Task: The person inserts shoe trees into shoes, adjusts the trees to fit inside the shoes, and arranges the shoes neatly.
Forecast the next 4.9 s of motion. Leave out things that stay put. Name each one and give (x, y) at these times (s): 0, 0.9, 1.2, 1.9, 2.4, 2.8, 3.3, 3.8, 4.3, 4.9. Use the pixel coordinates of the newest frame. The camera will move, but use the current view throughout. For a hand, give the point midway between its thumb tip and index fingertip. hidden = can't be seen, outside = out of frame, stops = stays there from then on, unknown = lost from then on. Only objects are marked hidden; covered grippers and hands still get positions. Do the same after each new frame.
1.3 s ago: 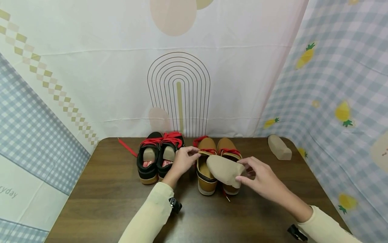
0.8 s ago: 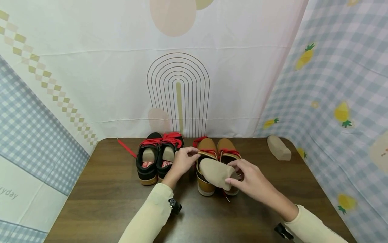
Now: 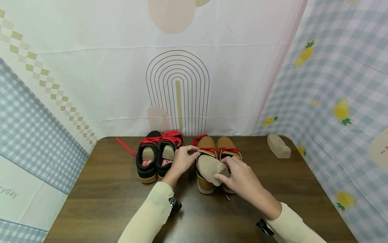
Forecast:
beige shoe tree: (212, 169) (208, 166) (208, 166) (207, 165) stops
right hand: (219, 169) (213, 166) (212, 163) (211, 160) (213, 160) (211, 159) (209, 159) (208, 159) (210, 157) (210, 155)

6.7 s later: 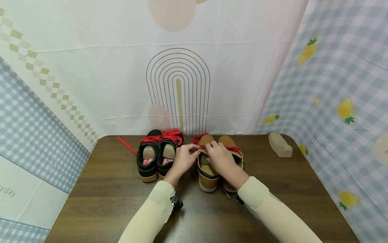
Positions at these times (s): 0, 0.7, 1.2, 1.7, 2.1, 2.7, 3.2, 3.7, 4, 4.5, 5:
left hand: (202, 150) (201, 149) (220, 145) (228, 147) (228, 148) (227, 152) stops
right hand: (209, 154) (225, 153) (242, 150) (255, 147) (271, 143) (283, 143) (286, 145) stops

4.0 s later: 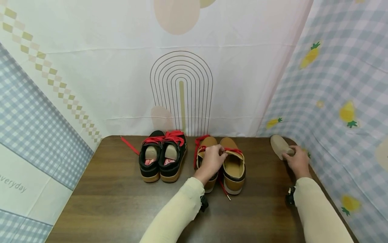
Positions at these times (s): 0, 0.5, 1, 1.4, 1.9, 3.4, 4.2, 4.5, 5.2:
beige shoe tree: (282, 147) (282, 147) (282, 148) (282, 148) (281, 149) (273, 152) (265, 157) (264, 159) (257, 165)
right hand: (288, 149) (289, 150) (288, 150) (288, 151) (288, 151) (282, 155) (275, 159) (274, 160) (269, 165)

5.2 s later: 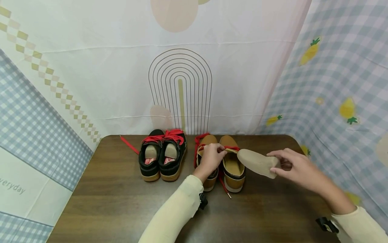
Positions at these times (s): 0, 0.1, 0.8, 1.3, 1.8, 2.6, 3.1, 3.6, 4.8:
beige shoe tree: (258, 163) (257, 164) (247, 170) (241, 168) (237, 165) (235, 165) stops
right hand: (269, 163) (268, 164) (257, 169) (248, 168) (242, 165) (237, 165) (237, 165) (235, 162) (233, 159)

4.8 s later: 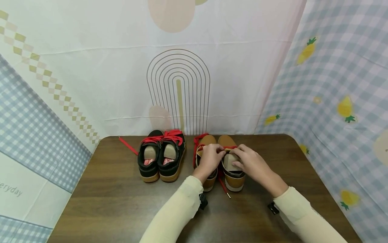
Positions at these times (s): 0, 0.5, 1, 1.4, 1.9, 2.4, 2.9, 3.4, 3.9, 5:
right hand: (232, 158) (232, 158) (233, 158) (236, 151) (236, 153) (233, 157) (233, 157) stops

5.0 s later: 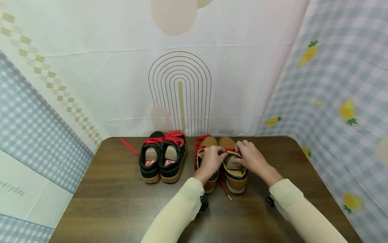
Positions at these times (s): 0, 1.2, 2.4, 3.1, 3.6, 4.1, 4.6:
tan shoe with red laces: (208, 165) (208, 165) (207, 165) (207, 165) (207, 165) (204, 162) (201, 159)
tan shoe with red laces: (234, 165) (234, 165) (234, 165) (232, 166) (227, 165) (222, 161) (220, 159)
left hand: (228, 153) (228, 153) (202, 150) (202, 159) (201, 159) (198, 157) (195, 153)
right hand: (237, 158) (237, 156) (245, 161) (243, 163) (235, 163) (232, 160) (229, 157)

